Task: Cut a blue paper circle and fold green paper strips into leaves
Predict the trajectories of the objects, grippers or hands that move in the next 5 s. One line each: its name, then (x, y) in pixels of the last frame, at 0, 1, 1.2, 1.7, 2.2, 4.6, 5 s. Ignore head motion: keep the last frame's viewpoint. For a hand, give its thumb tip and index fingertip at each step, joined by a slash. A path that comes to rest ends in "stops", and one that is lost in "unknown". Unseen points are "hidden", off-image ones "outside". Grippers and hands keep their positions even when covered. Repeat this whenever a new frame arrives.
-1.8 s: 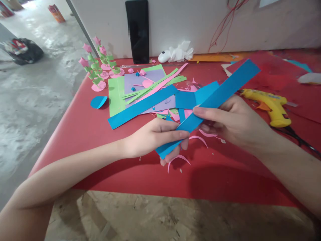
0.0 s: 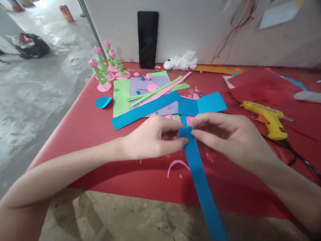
long blue paper strip, folded lengthwise: (198, 175) (185, 168) (183, 169) (189, 168) (191, 174) (213, 89) (192, 72)
left hand: (186, 141)/(179, 149) (185, 144)/(172, 158) (186, 144)/(172, 159) (191, 140)/(180, 158) (180, 148)/(170, 153) (198, 123)/(181, 159) (194, 128)/(187, 148)
right hand: (186, 132)/(187, 133) (191, 138)/(192, 145) (193, 136)/(193, 143) (198, 132)/(196, 135) (194, 142)/(192, 153) (225, 141)/(233, 125) (209, 122)/(211, 114)

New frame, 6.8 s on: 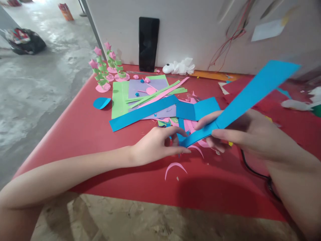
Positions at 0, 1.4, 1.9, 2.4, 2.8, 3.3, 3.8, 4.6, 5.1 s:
long blue paper strip, folded lengthwise: (228, 116) (188, 128) (234, 178) (250, 146) (229, 147) (219, 148) (213, 147) (201, 151) (201, 152)
long flat blue paper strip: (144, 112) (144, 112) (144, 112) (144, 112) (157, 115) (163, 106) (161, 100) (178, 93) (182, 83)
purple paper sheet: (150, 98) (150, 98) (150, 98) (150, 98) (150, 98) (150, 98) (150, 98) (151, 89) (165, 78)
thin pink paper strips: (165, 93) (165, 93) (165, 93) (165, 93) (165, 93) (165, 93) (165, 93) (174, 85) hidden
thin green paper strips: (155, 95) (155, 95) (155, 95) (155, 95) (155, 95) (155, 95) (155, 95) (162, 89) hidden
pink paper with circular cutout: hidden hidden hidden hidden hidden hidden hidden (161, 105) (162, 91)
left hand: (189, 152)/(186, 140) (188, 137)/(187, 142) (155, 171)/(152, 187) (135, 153)/(133, 165) (150, 135)/(151, 125) (158, 126)/(159, 116) (156, 119)/(156, 108) (143, 104)/(156, 99) (140, 88)/(155, 80)
right hand: (203, 133)/(193, 131) (189, 131)/(188, 126) (253, 181)/(254, 178) (285, 141)/(294, 146) (264, 142)/(267, 143) (250, 147)/(250, 144) (252, 143)/(246, 142) (233, 144)/(228, 148) (232, 144)/(230, 153)

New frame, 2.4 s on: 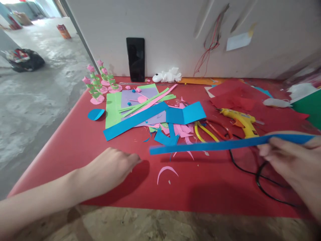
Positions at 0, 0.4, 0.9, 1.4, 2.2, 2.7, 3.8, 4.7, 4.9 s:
long blue paper strip, folded lengthwise: (231, 145) (214, 148) (207, 149) (202, 148) (191, 153) (192, 154) (194, 144) (186, 115) (185, 115)
long flat blue paper strip: (136, 120) (148, 122) (154, 113) (152, 108) (167, 100) (168, 92) (160, 115) (160, 115) (165, 112)
purple paper sheet: (142, 106) (142, 106) (142, 106) (142, 106) (141, 99) (152, 89) (151, 113) stops
creased blue paper rectangle: (185, 114) (185, 114) (185, 114) (185, 114) (185, 114) (185, 114) (185, 114) (199, 118) (200, 118)
thin pink paper strips: (155, 100) (155, 100) (155, 100) (155, 100) (161, 94) hidden (160, 103) (160, 103) (167, 98)
thin green paper strips: (147, 103) (147, 103) (147, 103) (147, 103) (151, 98) hidden (153, 106) (153, 106) (157, 108)
pink paper with circular cutout: hidden hidden hidden hidden (150, 112) (150, 101) (156, 142) stops
left hand: (127, 159)/(127, 172) (142, 141)/(144, 131) (150, 132)/(151, 122) (148, 126)/(147, 115) (134, 113)/(147, 107) (130, 99)/(144, 91) (145, 143)/(156, 148) (127, 125)/(132, 120) (143, 138)/(150, 127)
right hand: (258, 138)/(263, 142) (242, 140)/(245, 141) (232, 146)/(233, 143) (232, 142)/(230, 141) (217, 144)/(215, 148) (217, 144)/(218, 153) (218, 135)/(218, 134) (161, 133)/(157, 120) (160, 138)/(155, 121)

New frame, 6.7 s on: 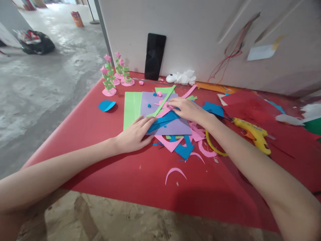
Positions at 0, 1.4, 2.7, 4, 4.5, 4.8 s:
long flat blue paper strip: (167, 118) (183, 110) (163, 115) stops
wide green paper strip with pointed end: hidden (150, 117) (139, 95) (217, 138) (242, 116) (244, 125)
purple paper sheet: (161, 113) (156, 100) (156, 104) stops
left hand: (153, 133)/(158, 120) (143, 111)/(145, 112) (123, 80)/(129, 81) (240, 103)/(246, 143) unknown
right hand: (166, 112)/(164, 106) (164, 116)/(155, 106) (158, 125)/(158, 110) (228, 129)/(209, 129) (265, 117)/(260, 120) (258, 146)/(245, 137)

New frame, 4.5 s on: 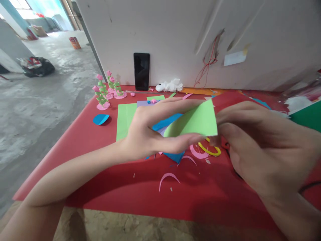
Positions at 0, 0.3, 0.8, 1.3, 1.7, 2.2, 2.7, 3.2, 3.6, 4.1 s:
wide green paper strip with pointed end: (196, 123) (198, 130) (189, 133) (177, 145) (174, 150) (175, 152) (166, 155) (159, 162) (153, 169) (150, 173)
left hand: (214, 139)/(210, 110) (211, 142)/(207, 121) (208, 136)/(213, 140) (209, 135)/(210, 153) (208, 135)/(207, 152) (212, 139)/(204, 145) (203, 132)/(206, 147) (197, 145)/(198, 154) (197, 152)/(196, 164) (195, 156)/(199, 169)
right hand: (212, 121)/(206, 125) (206, 146)/(194, 139) (202, 136)/(209, 125) (203, 130)/(205, 135) (208, 133)/(207, 138) (212, 118)/(206, 118) (209, 119)/(205, 122) (191, 133)/(195, 138) (189, 139)/(192, 148) (202, 128)/(206, 141)

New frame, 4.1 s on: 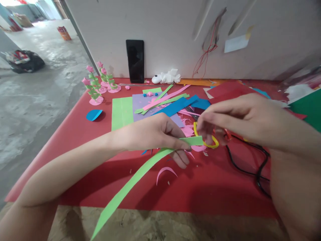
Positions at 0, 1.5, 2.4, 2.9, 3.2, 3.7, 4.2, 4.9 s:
wide green paper strip with pointed end: (144, 169) (151, 170) (175, 166) (173, 161) (172, 160) (169, 167) (180, 170) (177, 165)
left hand: (192, 149)/(197, 163) (182, 168)/(183, 181) (188, 175)/(172, 185) (178, 167)/(168, 176) (175, 169)/(164, 178) (176, 178)/(172, 183) (191, 176)/(178, 189) (173, 168)/(169, 177)
right hand: (200, 119)/(204, 133) (182, 162)/(195, 178) (182, 166)/(201, 182) (192, 157)/(206, 173) (186, 164)/(197, 173) (175, 165)/(184, 178) (184, 172)/(197, 184) unknown

